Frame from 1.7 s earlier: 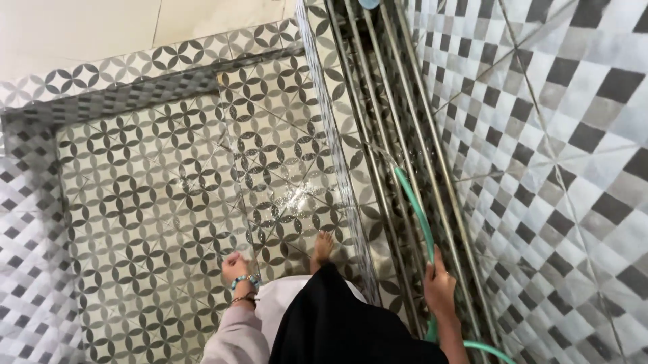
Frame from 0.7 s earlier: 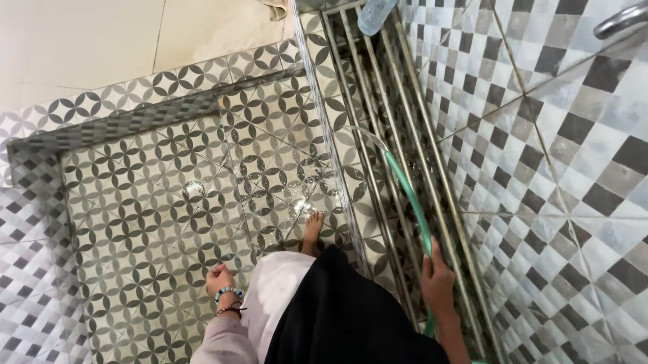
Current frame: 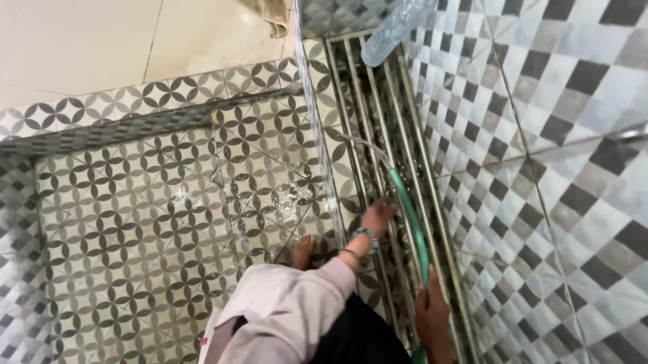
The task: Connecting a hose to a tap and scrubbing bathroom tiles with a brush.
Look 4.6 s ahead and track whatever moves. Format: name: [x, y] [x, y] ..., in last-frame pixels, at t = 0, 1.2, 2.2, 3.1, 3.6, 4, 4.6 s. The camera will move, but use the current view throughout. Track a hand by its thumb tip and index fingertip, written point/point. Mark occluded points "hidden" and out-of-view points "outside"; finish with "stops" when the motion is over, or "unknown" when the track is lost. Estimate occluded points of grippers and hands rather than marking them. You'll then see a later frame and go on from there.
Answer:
green hose: [419, 243] [422, 240] [422, 269] [385, 283] [384, 281] [394, 327] outside
left hand: [391, 208]/[387, 200] [410, 195]/[394, 168] [349, 217]/[335, 210] [214, 330]/[208, 326] [181, 343]/[181, 340] [171, 360]/[167, 357] outside
right hand: [422, 285]/[433, 265] [424, 289]/[436, 268] [427, 320]/[436, 301] [389, 309]/[395, 287] [385, 312]/[394, 293] [395, 354]/[404, 334] outside

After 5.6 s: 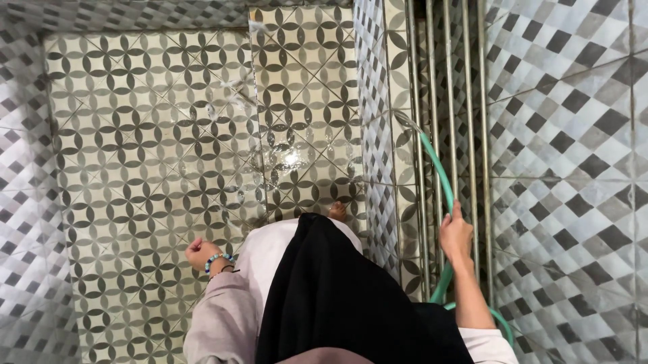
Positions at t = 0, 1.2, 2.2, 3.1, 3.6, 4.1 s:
green hose: [448, 192] [457, 179] [445, 176] [430, 216] [405, 242] [417, 259]
left hand: [203, 244]/[200, 240] [198, 247]/[197, 244] [196, 245]/[193, 241] [196, 255]/[191, 252] [198, 281]/[196, 279] [338, 236]/[338, 228]
right hand: [448, 217]/[457, 201] [456, 202]/[469, 183] [441, 200]/[455, 183] [430, 236]/[439, 220] [411, 262]/[414, 246] [423, 280]/[425, 261]

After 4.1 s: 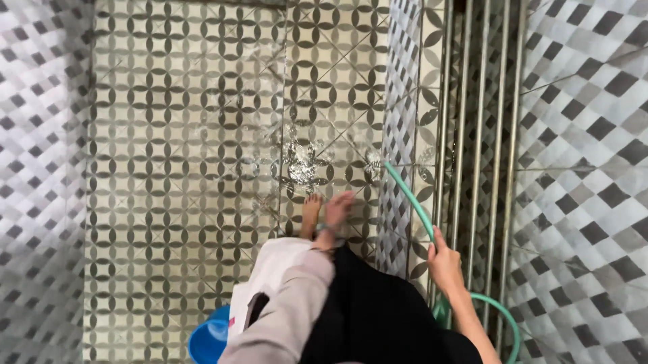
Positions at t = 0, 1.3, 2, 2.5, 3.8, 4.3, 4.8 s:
green hose: [427, 224] [394, 299] [423, 334] outside outside outside outside
left hand: [347, 201]/[348, 193] [405, 308]/[400, 293] [428, 343]/[427, 334] outside outside/[436, 348] [403, 363]/[408, 356] outside
right hand: [431, 246]/[435, 228] [403, 340]/[406, 317] outside/[428, 358] outside outside outside outside

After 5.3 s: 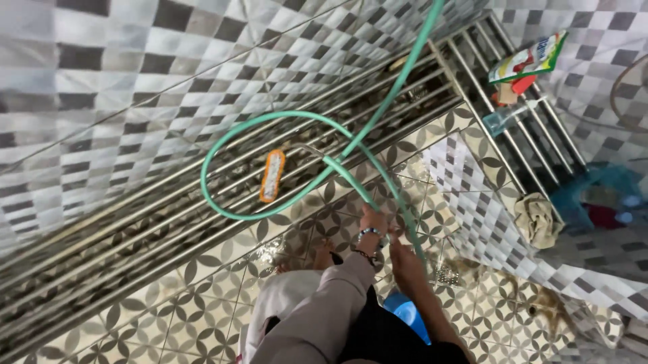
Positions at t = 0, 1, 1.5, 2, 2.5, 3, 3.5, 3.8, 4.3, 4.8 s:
green hose: [354, 144] [367, 138] [369, 140] [364, 141] [372, 140] [368, 139] [361, 144] [365, 145] [361, 168] [360, 172]
left hand: [387, 211]/[371, 206] [398, 213]/[397, 208] [312, 203]/[309, 202] [313, 208]/[313, 203] [305, 216]/[304, 212] [300, 222]/[301, 217] [340, 250]/[343, 245] [340, 268]/[341, 258] [303, 272]/[300, 269] [329, 276]/[328, 269]
right hand: [393, 250]/[393, 231] [438, 212]/[445, 199] [471, 208]/[473, 203] [479, 246]/[481, 243] [459, 237]/[456, 236] [443, 261]/[440, 262] [403, 257]/[404, 257] [362, 240]/[366, 243] [346, 243]/[342, 244] [364, 261]/[359, 260]

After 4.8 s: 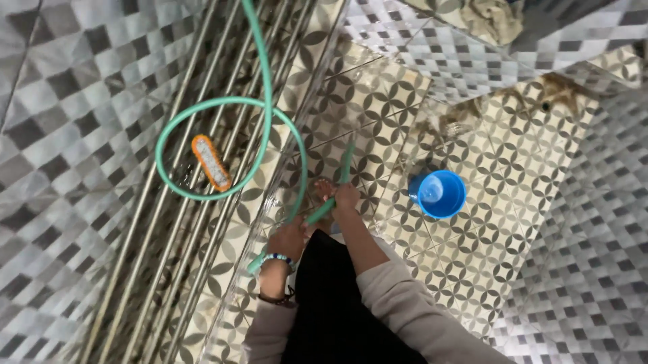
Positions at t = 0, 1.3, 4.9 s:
green hose: [271, 109] [294, 86] hidden
left hand: [304, 225]/[302, 219] [299, 70]/[294, 87] unknown
right hand: [341, 185]/[337, 187] [365, 20]/[364, 17] [369, 5]/[364, 14]

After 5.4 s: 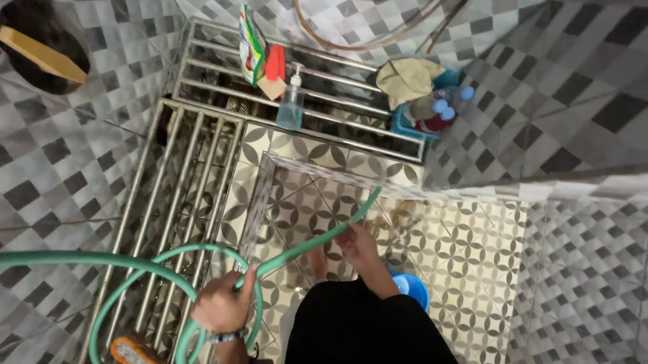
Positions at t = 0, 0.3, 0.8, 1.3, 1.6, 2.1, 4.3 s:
green hose: [208, 258] [216, 278] [193, 325] [156, 299] [126, 292] [157, 308] [157, 308]
left hand: [251, 263]/[235, 274] [257, 281]/[239, 289] [178, 349]/[171, 355] [143, 337]/[133, 327] [98, 363]/[62, 363] outside outside
right hand: [350, 222]/[345, 226] [357, 230]/[352, 234] [243, 278]/[239, 270] [158, 309]/[159, 313] [156, 264]/[161, 271] [173, 305]/[183, 307] outside

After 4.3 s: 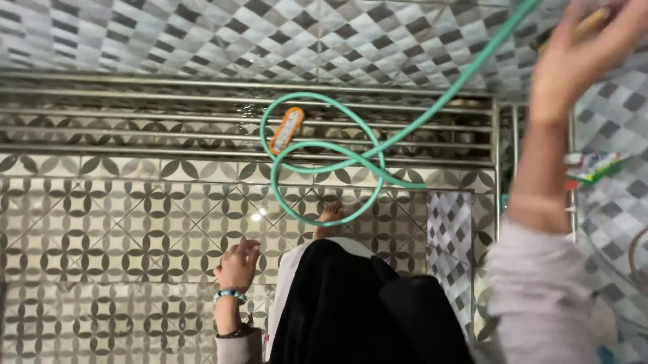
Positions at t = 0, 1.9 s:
orange scrub brush: [286, 130] [323, 149]
left hand: [257, 247]/[257, 243] [245, 277]/[246, 275]
right hand: [569, 18]/[581, 18] [327, 148]/[333, 150]

